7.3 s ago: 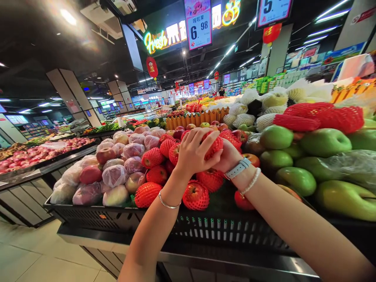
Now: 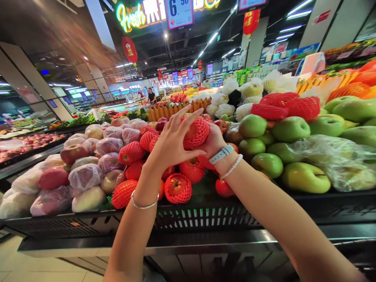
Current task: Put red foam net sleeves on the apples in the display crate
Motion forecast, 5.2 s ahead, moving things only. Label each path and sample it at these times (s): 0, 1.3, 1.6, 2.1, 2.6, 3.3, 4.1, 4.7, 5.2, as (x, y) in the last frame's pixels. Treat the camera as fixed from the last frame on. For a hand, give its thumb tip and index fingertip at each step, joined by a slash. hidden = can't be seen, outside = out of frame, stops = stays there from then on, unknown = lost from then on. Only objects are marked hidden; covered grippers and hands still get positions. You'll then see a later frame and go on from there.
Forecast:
apple in red foam net: (196, 132) (205, 181) (210, 185) (207, 186) (204, 185) stops
red foam net sleeve: (269, 112) (269, 112) (269, 112) (269, 112) (262, 107) (178, 116) (179, 133) (180, 119) (183, 116)
left hand: (205, 151)/(203, 112) (211, 197)/(209, 173) (210, 202)/(216, 171) (204, 207)/(214, 173) (208, 153)/(209, 137) (174, 118)/(174, 121) (167, 119)/(166, 118) (167, 113)/(162, 99) (172, 122)/(158, 95)
right hand: (194, 121)/(189, 116) (246, 91)/(239, 89) (244, 87)/(237, 87) (289, 104)/(269, 106) (276, 105)/(287, 108) (191, 124)/(196, 136) (191, 112)/(193, 116) (192, 118)/(192, 107) (195, 108)/(203, 120)

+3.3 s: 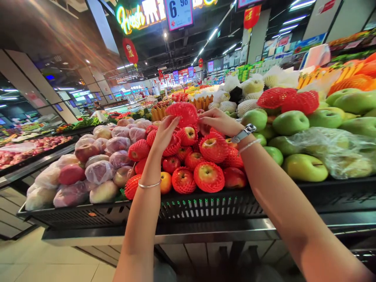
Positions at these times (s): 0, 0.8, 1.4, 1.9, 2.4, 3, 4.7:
red foam net sleeve: (182, 114) (184, 129) (184, 116) (187, 114) (185, 120) (191, 119) (186, 121)
left hand: (179, 116)/(179, 119) (172, 117)/(171, 116) (173, 111)/(167, 99) (178, 119)/(164, 95) (181, 119)/(178, 114) (187, 126)/(185, 108) (190, 129)/(187, 121)
right hand: (194, 121)/(199, 132) (195, 110)/(196, 113) (196, 116)/(195, 105) (198, 106)/(206, 117) (197, 114)/(191, 101) (194, 120)/(196, 123) (233, 150)/(223, 141)

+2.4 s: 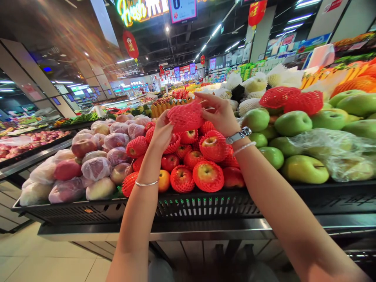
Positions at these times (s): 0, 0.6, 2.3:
left hand: (182, 116)/(179, 111) (187, 123)/(186, 104) (190, 126)/(187, 118)
right hand: (199, 111)/(192, 97) (195, 117)/(197, 120) (233, 149)/(223, 140)

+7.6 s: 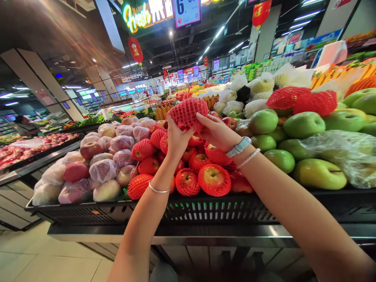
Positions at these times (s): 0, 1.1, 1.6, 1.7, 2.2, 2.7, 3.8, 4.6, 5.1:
red foam net sleeve: (188, 113) (190, 112) (207, 120) (206, 120) (207, 121) (207, 120) (203, 128) (210, 123) (202, 133)
red-yellow apple: (188, 115) (191, 115) (208, 119) (207, 119) (208, 120) (208, 120) (203, 128) (210, 123) (202, 133)
left hand: (198, 123)/(180, 109) (202, 126)/(181, 98) (218, 139)/(201, 109) (218, 139)/(200, 108) (223, 139)/(195, 101) (221, 137)/(200, 106) (215, 138)/(201, 118) (219, 133)/(207, 104) (209, 129)/(209, 116)
right hand: (195, 113)/(190, 116) (197, 117)/(193, 100) (220, 99)/(200, 102) unknown

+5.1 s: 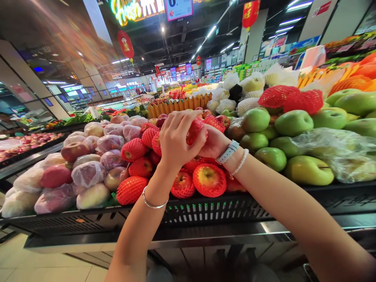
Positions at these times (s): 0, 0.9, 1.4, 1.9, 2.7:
left hand: (203, 127)/(203, 114) (194, 124)/(203, 118) (203, 125)/(213, 122) (202, 127)/(212, 128) (203, 129)/(214, 129)

